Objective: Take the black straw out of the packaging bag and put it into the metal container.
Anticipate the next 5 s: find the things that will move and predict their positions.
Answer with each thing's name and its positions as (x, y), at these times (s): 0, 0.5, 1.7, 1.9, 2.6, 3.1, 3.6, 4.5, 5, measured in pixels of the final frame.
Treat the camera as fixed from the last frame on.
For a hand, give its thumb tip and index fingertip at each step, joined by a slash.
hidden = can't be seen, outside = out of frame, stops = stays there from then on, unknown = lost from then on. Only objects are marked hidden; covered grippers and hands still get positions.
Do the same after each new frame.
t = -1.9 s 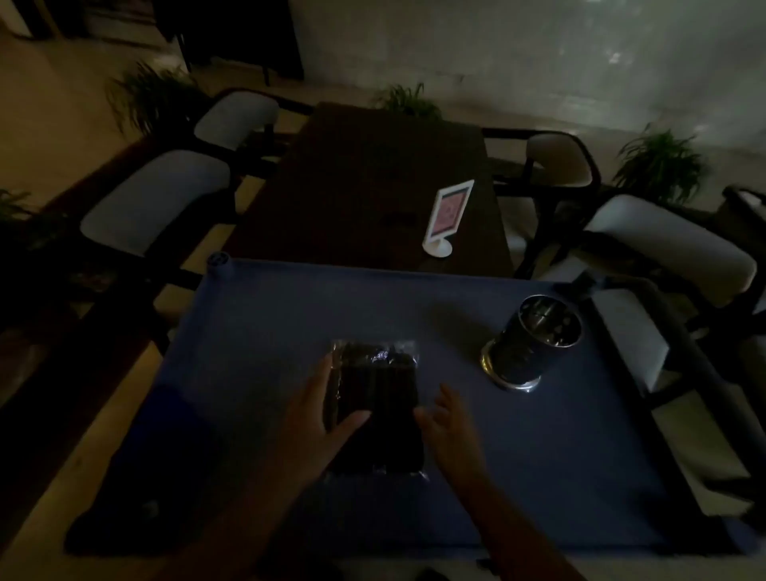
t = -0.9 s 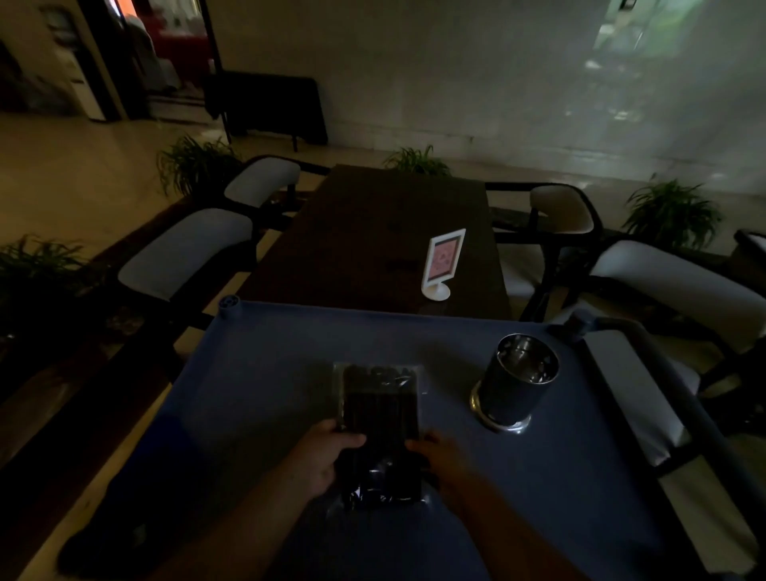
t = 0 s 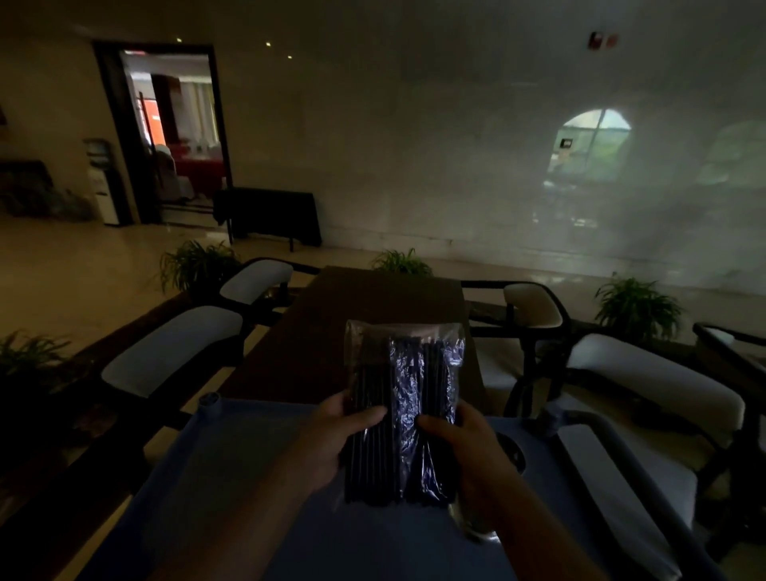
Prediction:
clear plastic packaging bag: (403, 413) (408, 405) (391, 402) (393, 405) (391, 418) (401, 423) (417, 428) (447, 437) (455, 453)
bundle of black straws: (403, 422) (408, 414) (382, 429) (383, 437) (386, 436) (399, 433) (414, 443) (445, 458) (451, 481)
left hand: (385, 417)/(382, 398) (397, 405)/(387, 383) (367, 398)/(371, 380) (369, 399)/(378, 396) (409, 402)/(400, 380) (405, 416)/(395, 389) (418, 425)/(409, 397) (437, 440)/(428, 409) (442, 467)/(434, 428)
right hand: (419, 424)/(421, 405) (428, 413)/(427, 394) (334, 360)/(360, 323) (344, 349)/(362, 328) (372, 345)/(379, 340) (395, 329)/(402, 329) (426, 309)/(425, 313) (447, 286)/(446, 287) (441, 288)/(447, 290)

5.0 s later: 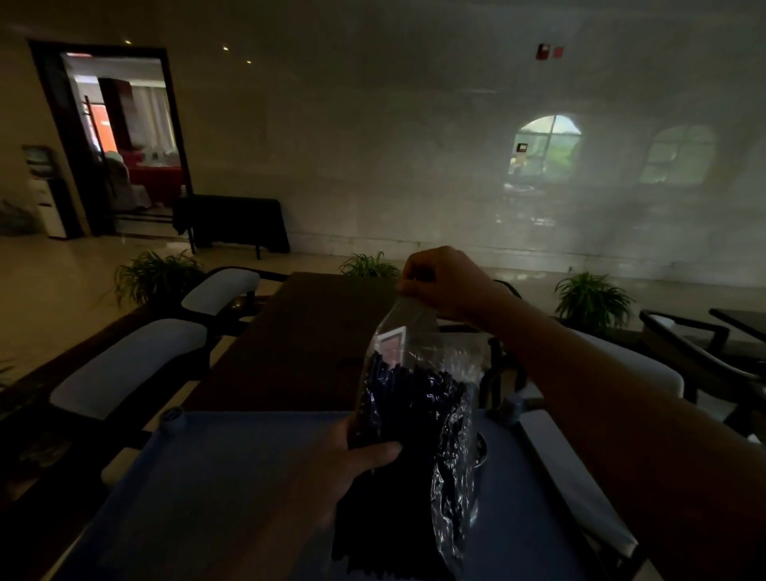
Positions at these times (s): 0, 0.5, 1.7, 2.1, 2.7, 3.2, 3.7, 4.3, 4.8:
clear plastic packaging bag: (410, 441) (430, 447) (401, 409) (445, 428) (460, 451) (437, 448) (445, 452) (453, 468) (454, 466)
bundle of black straws: (407, 467) (427, 476) (401, 435) (446, 456) (460, 461) (435, 460) (442, 460) (451, 476) (454, 475)
left hand: (401, 456)/(395, 421) (415, 473)/(414, 435) (390, 425)/(381, 396) (436, 439)/(426, 413) (445, 404)/(464, 417) (412, 409)/(410, 412) (422, 448)/(435, 427) (452, 483)/(453, 418) (446, 474)/(454, 420)
right hand: (396, 287)/(401, 288) (397, 287)/(405, 282) (470, 459)/(480, 394) (483, 467)/(482, 397) (469, 476)/(463, 419) (440, 464)/(432, 427) (456, 459)/(448, 433) (463, 480)/(458, 441) (459, 474)/(457, 436)

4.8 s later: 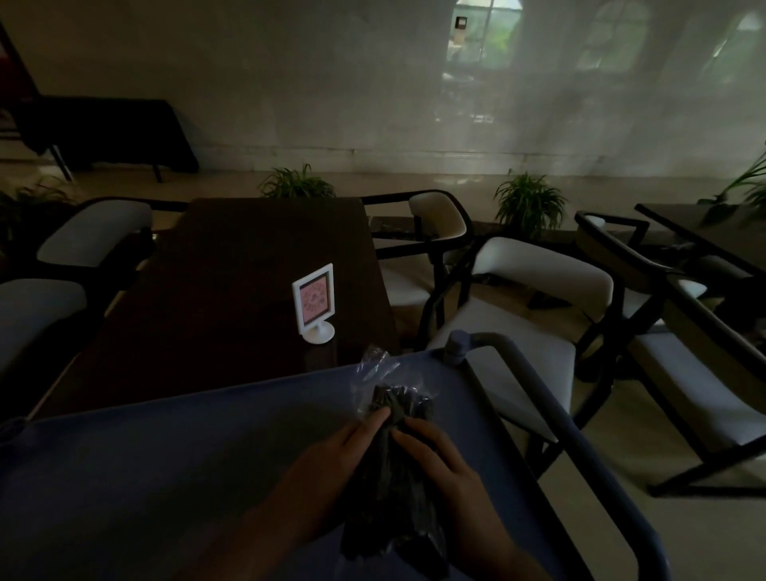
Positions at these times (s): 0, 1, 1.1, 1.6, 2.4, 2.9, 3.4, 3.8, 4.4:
clear plastic packaging bag: (393, 467) (396, 446) (396, 446) (399, 441) (411, 444) (411, 411) (406, 419) (403, 423) (406, 413)
bundle of black straws: (393, 479) (396, 459) (396, 459) (402, 454) (412, 450) (411, 420) (405, 434) (403, 432) (403, 428)
left hand: (384, 470)/(390, 405) (386, 428)/(394, 399) (387, 437)/(390, 396) (393, 443)/(396, 390) (393, 448)/(406, 415) (396, 453)/(395, 391) (397, 408)/(410, 394) (375, 400)/(389, 396) (373, 381)/(381, 383)
right hand: (399, 481)/(394, 428) (397, 465)/(393, 410) (399, 457)/(394, 408) (392, 453)/(390, 397) (403, 465)/(405, 407) (416, 449)/(426, 392) (412, 429)/(409, 402) (428, 417)/(418, 403) (449, 391)/(442, 402)

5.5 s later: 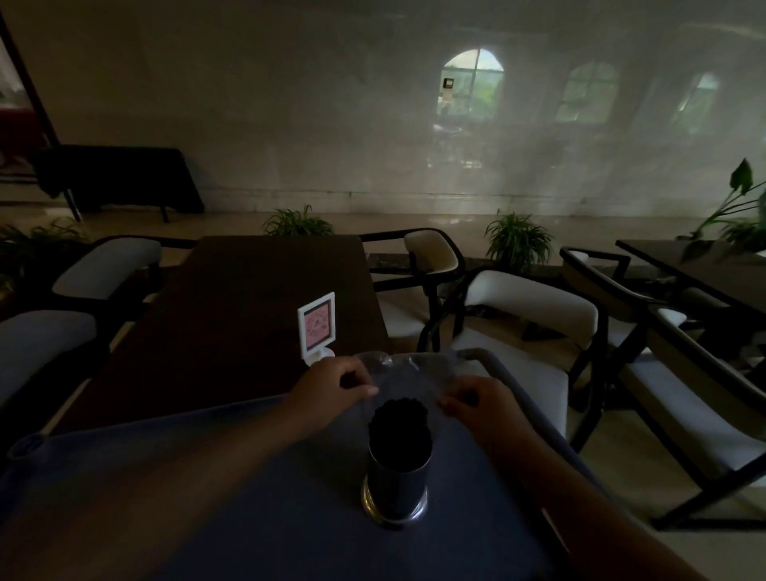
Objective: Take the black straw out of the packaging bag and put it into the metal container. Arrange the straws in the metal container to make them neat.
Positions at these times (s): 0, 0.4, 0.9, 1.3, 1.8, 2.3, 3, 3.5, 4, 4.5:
clear plastic packaging bag: (407, 398) (409, 368) (411, 349) (372, 324) (247, 375) (161, 457) (214, 548) (228, 536) stops
left hand: (374, 388)/(372, 387) (377, 349)/(373, 350) (374, 316)/(365, 318) (313, 290)/(306, 296) (168, 368)/(199, 374) (147, 495)/(156, 473) outside/(195, 545) (214, 559)/(218, 532) outside/(227, 530) outside/(223, 542)
right hand: (443, 403)/(445, 408) (453, 368)/(456, 377) (457, 335)/(462, 341) (406, 302)/(410, 309) (311, 355)/(307, 359) (269, 471)/(260, 473) (283, 562)/(269, 541) (287, 546)/(281, 523) outside/(272, 521) (267, 572)/(266, 513)

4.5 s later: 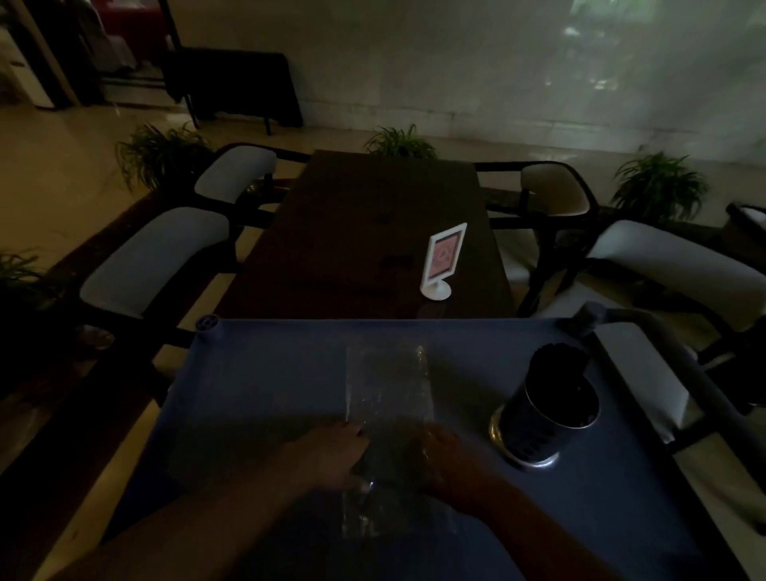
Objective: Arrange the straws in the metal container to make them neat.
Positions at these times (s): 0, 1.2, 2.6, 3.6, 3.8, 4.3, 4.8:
clear plastic packaging bag: (391, 438) (458, 430) stops
handful of black straws: hidden hidden (531, 373) (574, 314) (585, 291) (633, 248) (621, 304)
left hand: (367, 485)/(367, 438) (566, 391)/(527, 336) (548, 384)/(547, 363) (593, 267)/(596, 266) (598, 235)/(602, 234) (601, 176)/(617, 181) (611, 269)/(607, 260)
right hand: (412, 476)/(407, 425) (584, 422)/(599, 360) (551, 440)/(571, 377) (556, 443)/(572, 377) (559, 444)/(575, 373) (644, 329)/(637, 293) (688, 284)/(665, 271)

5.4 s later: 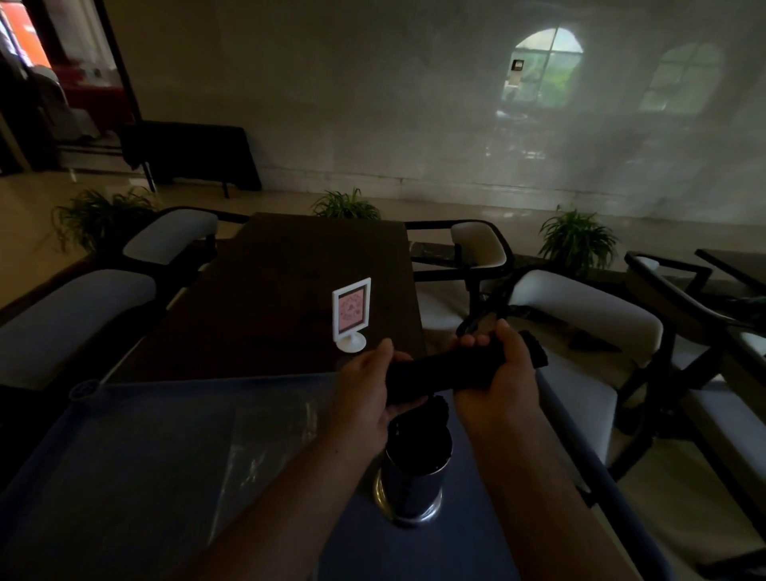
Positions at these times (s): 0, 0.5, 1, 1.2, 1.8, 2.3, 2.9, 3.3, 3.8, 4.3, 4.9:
handful of black straws: (458, 369) (461, 377) (476, 405) (462, 414) (445, 422) hidden hidden hidden hidden hidden hidden
left hand: (392, 343)/(409, 358) (399, 363)/(407, 382) (395, 397)/(394, 398) (402, 418)/(385, 386) (390, 424)/(383, 396) (390, 420)/(389, 397) (393, 420)/(395, 408) (419, 460)/(399, 408) (418, 466)/(402, 412) (408, 446)/(403, 419) (417, 426)/(404, 410)
right hand: (491, 320)/(485, 329) (500, 320)/(498, 325) (498, 355)/(492, 361) (469, 371)/(463, 378) (429, 413)/(431, 413) (447, 400)/(435, 402) (469, 405)/(441, 402) (409, 493)/(433, 432) (404, 488)/(433, 422) (404, 491)/(421, 425) (406, 482)/(424, 419)

